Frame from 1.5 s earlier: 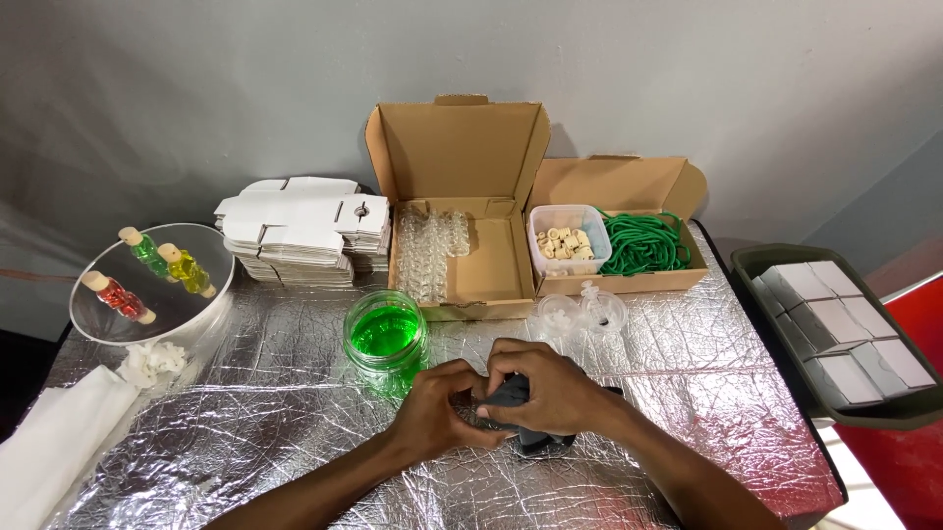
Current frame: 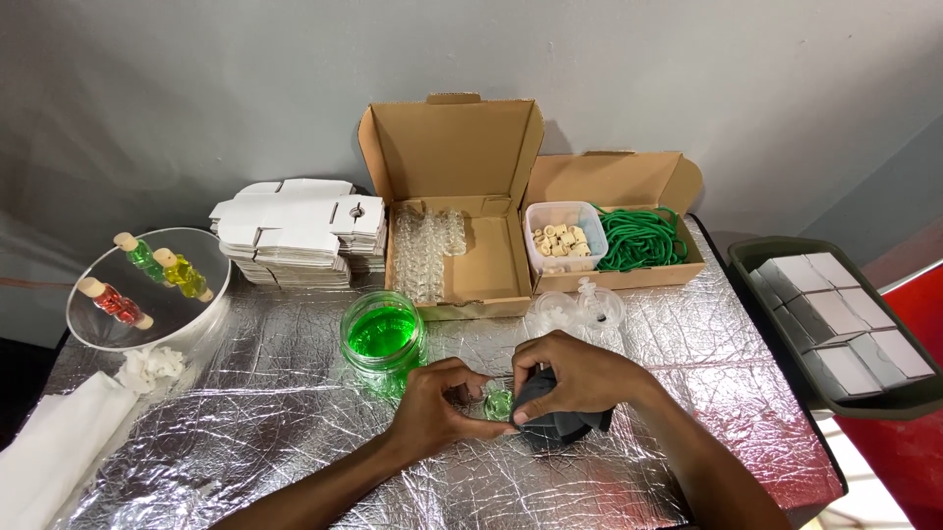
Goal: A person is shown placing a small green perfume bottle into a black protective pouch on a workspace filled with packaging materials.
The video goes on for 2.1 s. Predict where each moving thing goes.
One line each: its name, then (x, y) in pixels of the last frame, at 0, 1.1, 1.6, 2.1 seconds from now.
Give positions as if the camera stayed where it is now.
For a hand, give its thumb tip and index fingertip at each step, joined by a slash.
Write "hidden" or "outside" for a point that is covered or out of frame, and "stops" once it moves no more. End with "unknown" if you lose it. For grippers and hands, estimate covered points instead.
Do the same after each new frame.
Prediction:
black cloth pouch: (554, 414) (534, 413) (532, 397) (535, 396)
right hand: (515, 425)/(526, 401) (501, 429)/(504, 406) (487, 401)/(497, 385) (488, 390)/(498, 377)

